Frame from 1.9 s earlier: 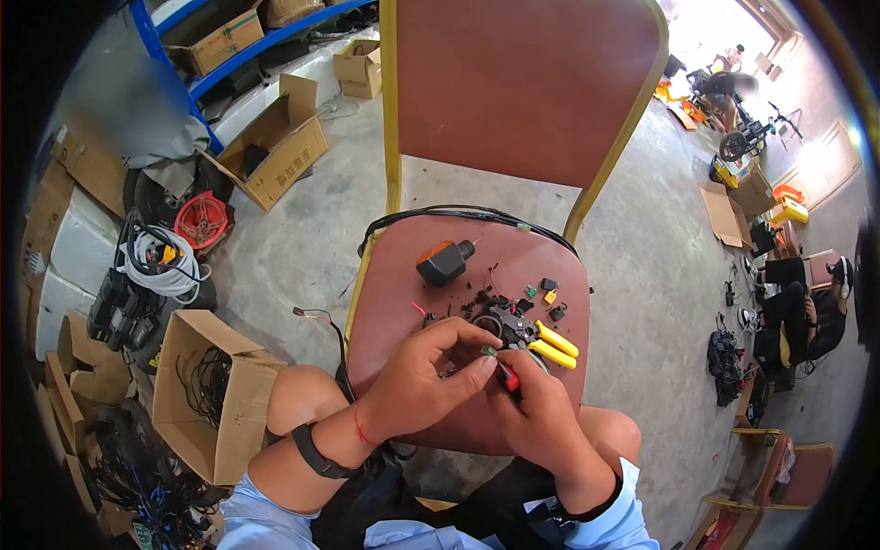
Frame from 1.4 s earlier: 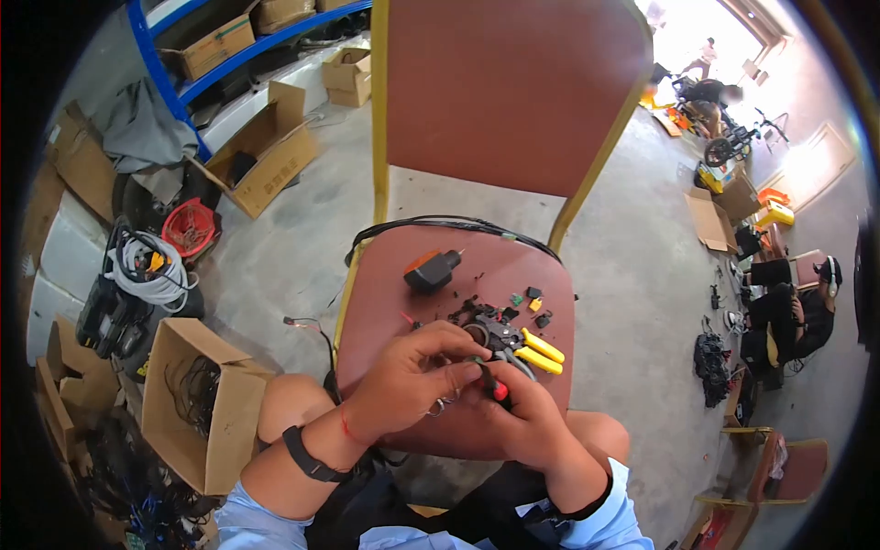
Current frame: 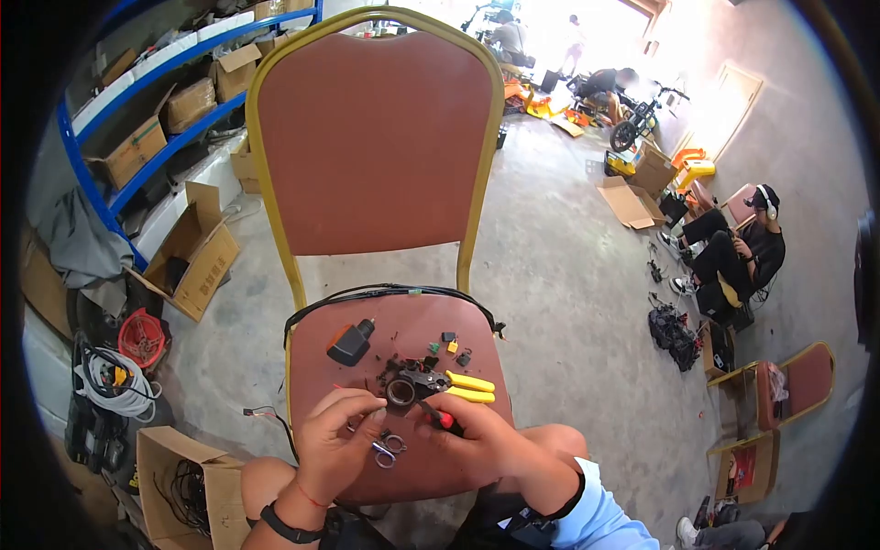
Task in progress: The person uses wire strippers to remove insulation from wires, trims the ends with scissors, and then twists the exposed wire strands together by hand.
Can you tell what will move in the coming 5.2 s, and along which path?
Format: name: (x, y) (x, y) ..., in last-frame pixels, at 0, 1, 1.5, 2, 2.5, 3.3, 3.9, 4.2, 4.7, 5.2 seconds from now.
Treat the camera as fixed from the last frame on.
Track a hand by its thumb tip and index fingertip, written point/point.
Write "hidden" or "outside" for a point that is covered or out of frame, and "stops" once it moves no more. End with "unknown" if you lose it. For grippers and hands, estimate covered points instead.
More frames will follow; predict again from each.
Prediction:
small green circuit board: (396, 415) (407, 423) (408, 422) (403, 414) (400, 414) (435, 439) (443, 448) (444, 447) (443, 448) (385, 382)
red and black utility knife: (445, 419) (443, 418) (448, 412) (445, 417) (447, 429) (468, 436) (490, 461) (488, 459) (480, 454) (492, 437)
left hand: (382, 415)/(379, 402) (401, 433)/(389, 408) (400, 431)/(386, 403) (405, 427)/(396, 402) (398, 421)/(397, 395) (434, 447)/(437, 434) (442, 454)/(445, 447) (442, 453)/(445, 446) (441, 455)/(441, 445) (384, 387)/(382, 376)
right hand: (426, 434)/(415, 413) (412, 427)/(411, 419) (412, 421)/(419, 408) (410, 430)/(416, 401) (417, 433)/(413, 409) (458, 445)/(462, 413) (477, 462)/(478, 449) (474, 457)/(473, 451) (472, 457)/(464, 446) (477, 436)/(475, 425)

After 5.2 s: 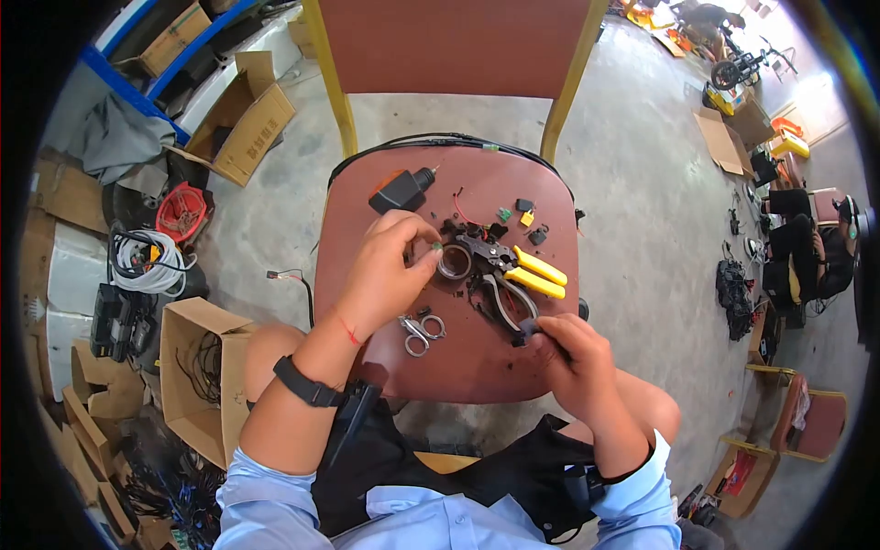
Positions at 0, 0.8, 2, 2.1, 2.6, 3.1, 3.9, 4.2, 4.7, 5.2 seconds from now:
small green circuit board: (436, 246) hidden (466, 301) stops
red and black utility knife: (555, 346) (551, 321) (513, 328) (512, 328) (516, 328) (519, 327) (524, 328) (524, 328) (523, 328) (515, 327)
left hand: (433, 253)/(432, 238) (461, 258)/(460, 245) (459, 305)/(464, 296) stops
right hand: (537, 340)/(538, 325) (544, 288)/(544, 280) (498, 327)/(496, 307) (496, 327)/(492, 307) (492, 323)/(488, 303) (492, 322)/(492, 304) (489, 321)/(486, 306) (494, 325)/(485, 304) (491, 326)/(487, 313) (494, 315)/(494, 302)

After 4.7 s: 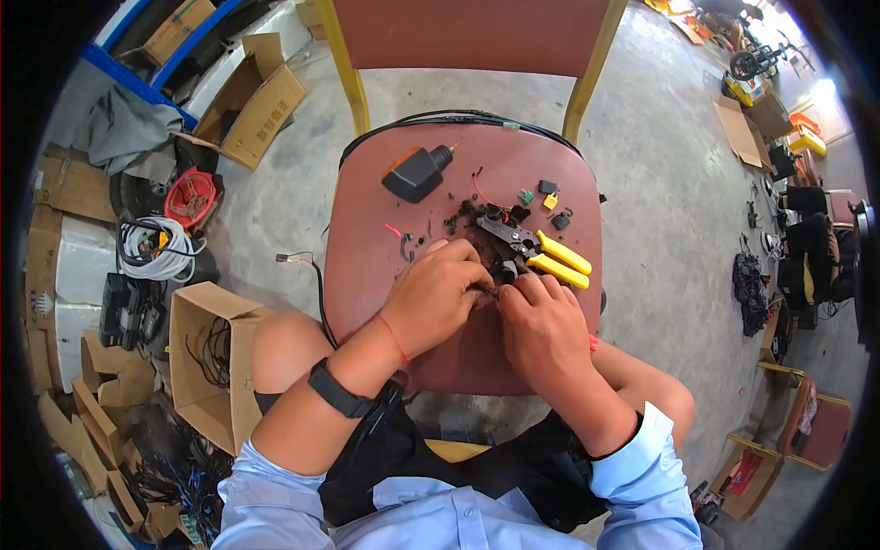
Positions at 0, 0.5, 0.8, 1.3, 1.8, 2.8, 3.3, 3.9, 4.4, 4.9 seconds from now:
small green circuit board: (485, 290) (488, 290) (489, 290) (490, 287) (493, 290) (494, 293) (486, 294) (492, 299) (494, 302) (489, 308)
red and black utility knife: (545, 319) (536, 317) (529, 317) (531, 314) (534, 315) (572, 320) (565, 316) (552, 322) (551, 324) (547, 331)
left hand: (480, 293)/(485, 286) (480, 295)/(484, 286) (482, 295)/(486, 287) (482, 292)/(485, 283) (480, 293)/(488, 285) (475, 289)/(490, 286) (466, 299)/(488, 284) (479, 309)/(496, 290) (474, 302)/(499, 292) (482, 317)/(489, 299)
right hand: (511, 316)/(507, 302) (515, 304)/(515, 291) (519, 316)/(521, 303) (522, 309)/(522, 290) (523, 308)/(520, 289) (532, 328)/(529, 307) (545, 316)/(539, 284) (529, 323)/(527, 291) (531, 322)/(527, 290) (524, 331)/(520, 298)

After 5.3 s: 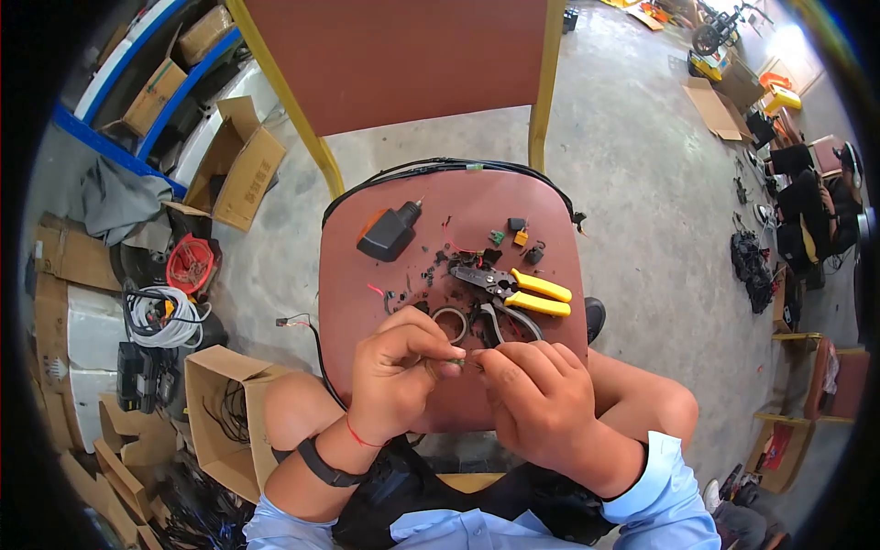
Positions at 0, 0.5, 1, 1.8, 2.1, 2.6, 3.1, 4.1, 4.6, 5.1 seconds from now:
small green circuit board: (457, 360) (456, 370) (424, 365) (431, 361) (435, 362) (434, 367) (431, 363) (421, 365) (425, 374) (395, 352)
red and black utility knife: (517, 379) (523, 386) (519, 377) (497, 386) (495, 387) (490, 386) (486, 383) (473, 380) (490, 390) (480, 377)
left hand: (453, 362)/(458, 356) (455, 366)/(457, 365) (431, 372)/(425, 354) (432, 375)/(431, 343) (429, 368)/(430, 354) (423, 368)/(428, 353) (420, 366)/(422, 351) (414, 367)/(412, 356) (412, 366)/(413, 365) (403, 362)/(394, 338)
right hand: (497, 390)/(487, 352) (498, 396)/(489, 361) (490, 374)/(487, 349) (463, 386)/(460, 357) (459, 386)/(462, 357) (461, 393)/(456, 360) (462, 384)/(443, 352) (447, 388)/(430, 362) (463, 403)/(449, 378) (455, 371)/(443, 353)

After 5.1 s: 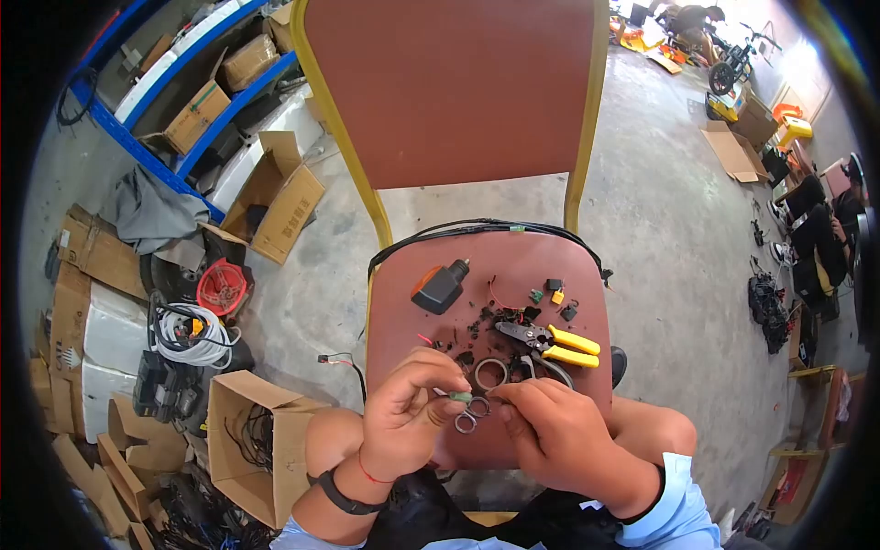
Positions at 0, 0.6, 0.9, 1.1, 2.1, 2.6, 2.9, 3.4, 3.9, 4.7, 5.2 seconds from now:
small green circuit board: (461, 396) (482, 406) (483, 410) (483, 411) (454, 436) (463, 397) (471, 386) stops
red and black utility knife: (528, 418) (533, 421) (533, 424) (533, 425) (575, 436) (539, 408) (529, 401) stops
left hand: (466, 405)/(461, 384) (479, 409)/(483, 397) (477, 408)/(486, 398) (475, 409)/(484, 400) (470, 425)/(449, 417) (462, 406)/(468, 384) (466, 399)/(467, 366) (469, 410)/(459, 363) (472, 408)/(465, 371) (461, 398)/(458, 378) (460, 397)/(457, 379)
right hand: (507, 413)/(499, 397) (507, 429)/(498, 397) (508, 431)/(497, 400) (510, 435)/(497, 402) (513, 451)/(512, 441) (494, 417)/(484, 376) (488, 402)/(476, 362) (481, 406)/(468, 371) (485, 403)/(472, 376) (484, 400)/(478, 376) (486, 399)/(479, 376)

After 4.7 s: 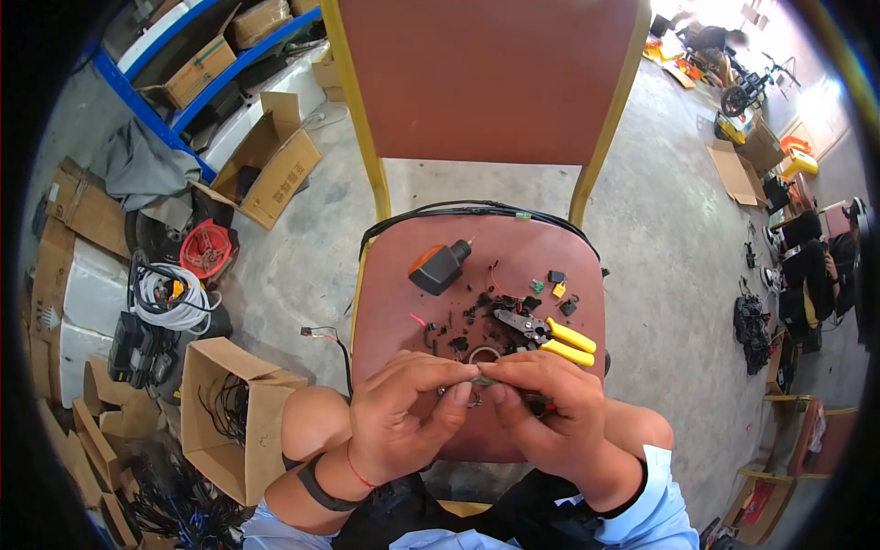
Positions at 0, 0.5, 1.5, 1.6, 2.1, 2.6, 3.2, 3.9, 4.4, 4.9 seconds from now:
small green circuit board: (481, 379) (482, 380) (474, 380) (480, 377) (477, 382) (466, 365) (481, 374) stops
red and black utility knife: (538, 403) (539, 400) (531, 405) (531, 402) (537, 399) (556, 381) (547, 384) (533, 385) (530, 397) (524, 395)
left hand: (465, 389)/(466, 368) (464, 388)/(464, 369) (464, 387)/(462, 365) (467, 389)/(469, 366) (465, 394)/(457, 379) (454, 372)/(461, 352) (459, 371)/(471, 360) (464, 375)/(472, 366) (461, 366)/(464, 359) (468, 361)/(473, 361)
right hand: (491, 394)/(488, 367) (494, 392)/(490, 368) (479, 402)/(485, 373) (480, 401)/(486, 368) (490, 392)/(487, 374) (511, 370)/(503, 353) (497, 385)/(493, 365) (485, 388)/(486, 365) (482, 399)/(479, 364) (483, 399)/(486, 365)

